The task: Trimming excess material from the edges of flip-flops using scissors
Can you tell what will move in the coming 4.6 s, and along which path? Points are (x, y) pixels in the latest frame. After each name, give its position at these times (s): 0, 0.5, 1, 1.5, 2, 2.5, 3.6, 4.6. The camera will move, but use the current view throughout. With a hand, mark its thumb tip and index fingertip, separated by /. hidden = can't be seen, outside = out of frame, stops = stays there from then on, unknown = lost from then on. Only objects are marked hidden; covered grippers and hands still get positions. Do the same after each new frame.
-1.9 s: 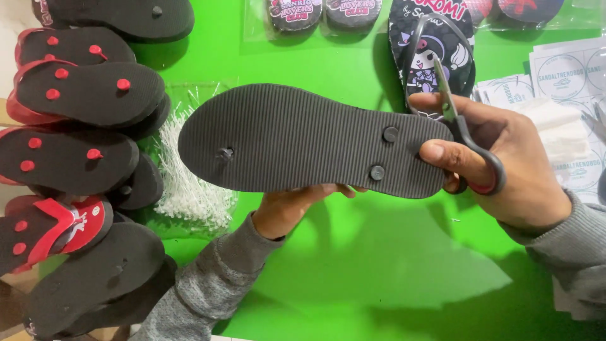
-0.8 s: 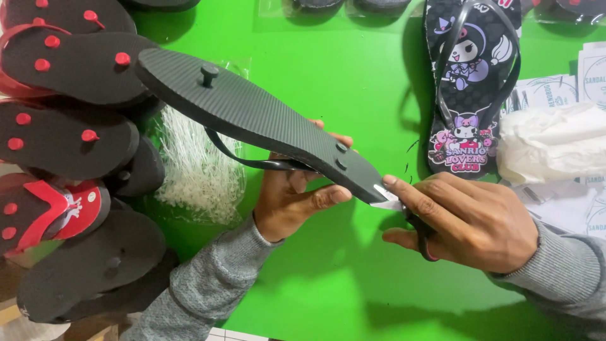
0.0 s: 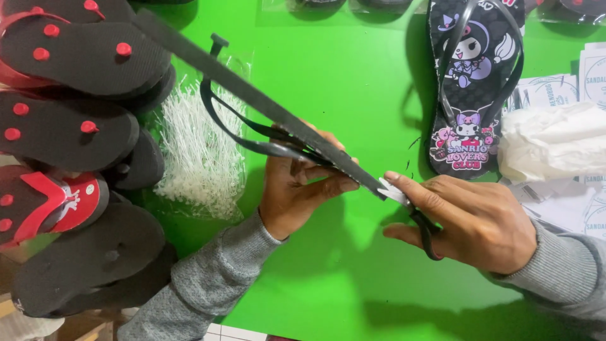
black Kuromi-print flip-flop: (275, 114) (278, 109) (287, 110) (291, 111) (299, 114) (307, 117) (314, 121) (352, 124)
black-handled scissors: (411, 207) (420, 190) (419, 192) (419, 192) (417, 192) (416, 192) (415, 192) (446, 177)
left hand: (350, 188)/(318, 135) (348, 176)/(334, 134) (348, 178)/(336, 135) (353, 183)/(345, 148) (359, 188)/(357, 162) (363, 191)/(361, 168) (369, 197)/(366, 169) (333, 185)/(343, 142)
right hand: (390, 234)/(395, 175) (396, 217)/(409, 158) (403, 214)/(409, 162) (404, 208)/(408, 163) (402, 212)/(407, 162) (400, 212)/(407, 160) (407, 197)/(405, 157) (414, 187)/(440, 141)

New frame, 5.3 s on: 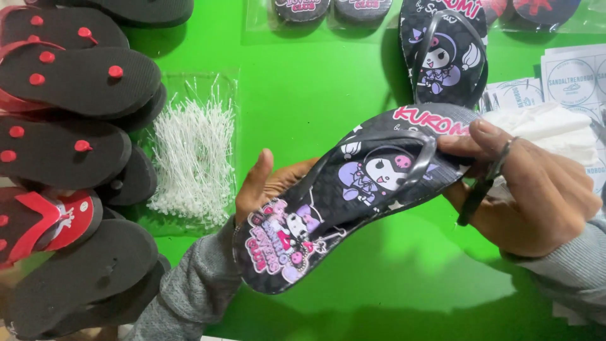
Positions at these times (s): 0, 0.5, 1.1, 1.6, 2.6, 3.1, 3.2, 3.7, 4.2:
black Kuromi-print flip-flop: (358, 189) (304, 176) (281, 164) (289, 167) (314, 175) (318, 179) (318, 178) (329, 123) (338, 119)
black-handled scissors: (490, 175) (422, 212) (396, 229) (391, 230) (394, 233) (396, 235) (396, 233) (426, 186) (430, 174)
left hand: (277, 155)/(339, 166) (341, 200)/(310, 146) (342, 217)/(312, 141) (360, 231)/(332, 165) (378, 246)/(343, 175) (382, 250)/(348, 183) (382, 249)/(347, 178) (343, 187)/(304, 151) (334, 206)/(303, 152)
right hand: (446, 163)/(479, 125) (393, 212)/(410, 169) (382, 241)/(377, 193) (390, 236)/(377, 195) (388, 248)/(387, 201) (387, 245)/(388, 199) (390, 245)/(389, 199) (395, 219)/(398, 159) (406, 207)/(388, 170)

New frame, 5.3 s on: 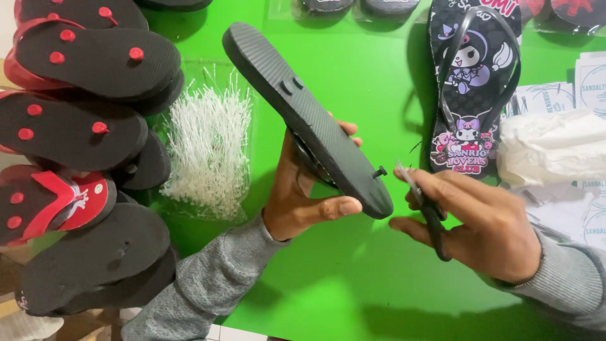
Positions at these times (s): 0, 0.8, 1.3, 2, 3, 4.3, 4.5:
black Kuromi-print flip-flop: (314, 128) (290, 146) (314, 148) (350, 204) (332, 134) (340, 144) (342, 143)
black-handled scissors: (423, 204) (405, 219) (410, 222) (499, 161) (430, 188) stops
left hand: (353, 204)/(324, 121) (367, 218)/(323, 127) (371, 228)/(331, 133) (297, 176)/(389, 206) (361, 205)/(359, 185) (360, 214)/(364, 182) (361, 213)/(366, 183)
right hand: (397, 222)/(405, 171) (391, 236)/(392, 190) (392, 253)/(395, 196) (457, 197)/(458, 122) (401, 228)/(419, 162) (458, 214)/(423, 161) (452, 216)/(422, 159)

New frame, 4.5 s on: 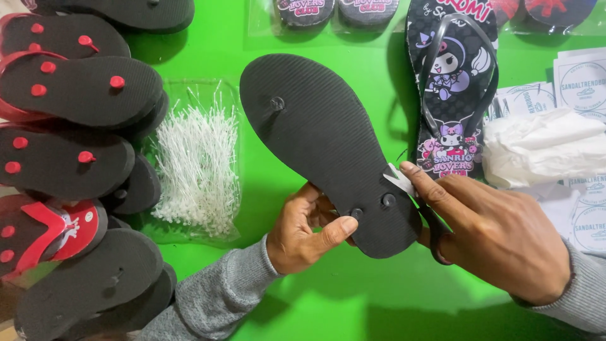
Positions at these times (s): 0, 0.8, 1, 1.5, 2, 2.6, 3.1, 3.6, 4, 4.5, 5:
black Kuromi-print flip-flop: (329, 154) (333, 157) (335, 159) (332, 156) (337, 156) (349, 163) (348, 166) (346, 161) (313, 141) (328, 153) (271, 138)
black-handled scissors: (418, 197) (417, 197) (418, 195) (417, 194) (415, 197) (412, 202) (408, 205) (407, 205) (411, 207) (419, 223) (399, 222)
left hand: (352, 224)/(355, 193) (353, 226)/(355, 199) (355, 229)/(357, 202) (351, 224)/(355, 194) (325, 213)/(343, 180) (322, 206)/(350, 178) (322, 210)/(350, 175) (321, 207)/(349, 171) (323, 197)/(327, 152) (352, 216)/(340, 163) (339, 203)/(297, 148)
right hand: (443, 220)/(409, 166) (454, 224)/(410, 167) (450, 225)/(409, 169) (452, 220)/(410, 166) (399, 207)/(399, 162) (401, 225)/(398, 179) (397, 226)/(395, 181) (396, 234)/(393, 179) (394, 228)/(398, 178) (399, 226)/(398, 193) (380, 246)/(388, 200)

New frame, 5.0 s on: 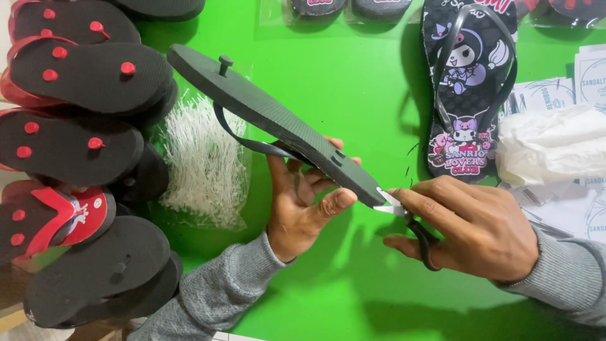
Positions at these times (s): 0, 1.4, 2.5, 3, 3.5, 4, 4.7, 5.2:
black Kuromi-print flip-flop: (282, 128) (291, 117) (303, 106) (366, 120) (399, 120) (333, 144) (305, 128) (309, 132)
black-handled scissors: (409, 216) (405, 219) (427, 192) (418, 205) (429, 222) (427, 232) (409, 213) (402, 215)
left hand: (349, 195)/(308, 138) (368, 209)/(316, 157) (340, 180)/(326, 141) (355, 196)/(354, 134) (376, 210)/(361, 161) (376, 232)/(358, 148) (349, 217)/(339, 140) (353, 218)/(348, 151)
right hand: (389, 241)/(399, 194) (391, 251)/(392, 195) (401, 218)/(413, 168) (400, 210)/(401, 175) (393, 259)/(409, 197) (396, 231)/(402, 204) (392, 227)/(396, 185) (414, 226)/(394, 187)

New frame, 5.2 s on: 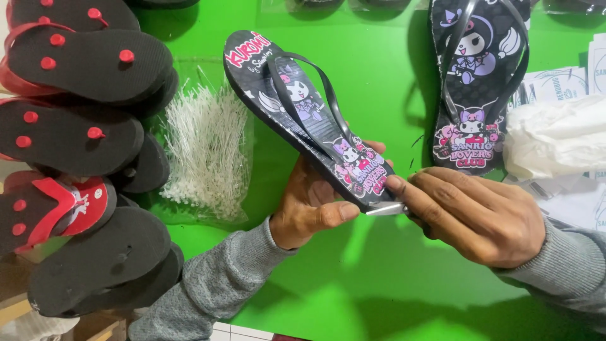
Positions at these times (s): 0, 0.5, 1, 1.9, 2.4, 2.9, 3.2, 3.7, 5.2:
black Kuromi-print flip-flop: (311, 123) (302, 116) (298, 116) (287, 120) (283, 130) (295, 149) (297, 156) (300, 150) (299, 151)
left hand: (354, 211)/(351, 143) (355, 215)/(345, 132) (356, 211)/(349, 134) (371, 218)/(360, 147) (372, 208)/(342, 140) (388, 225)/(369, 168) (390, 227)/(373, 168) (381, 216)/(380, 179) (380, 218)/(378, 173)
right hand: (417, 220)/(397, 180) (402, 222)/(395, 184) (409, 221)/(399, 185) (397, 221)/(396, 180) (402, 219)/(401, 173) (403, 223)/(394, 182) (412, 226)/(396, 183) (399, 220)/(398, 179) (402, 226)/(399, 186)

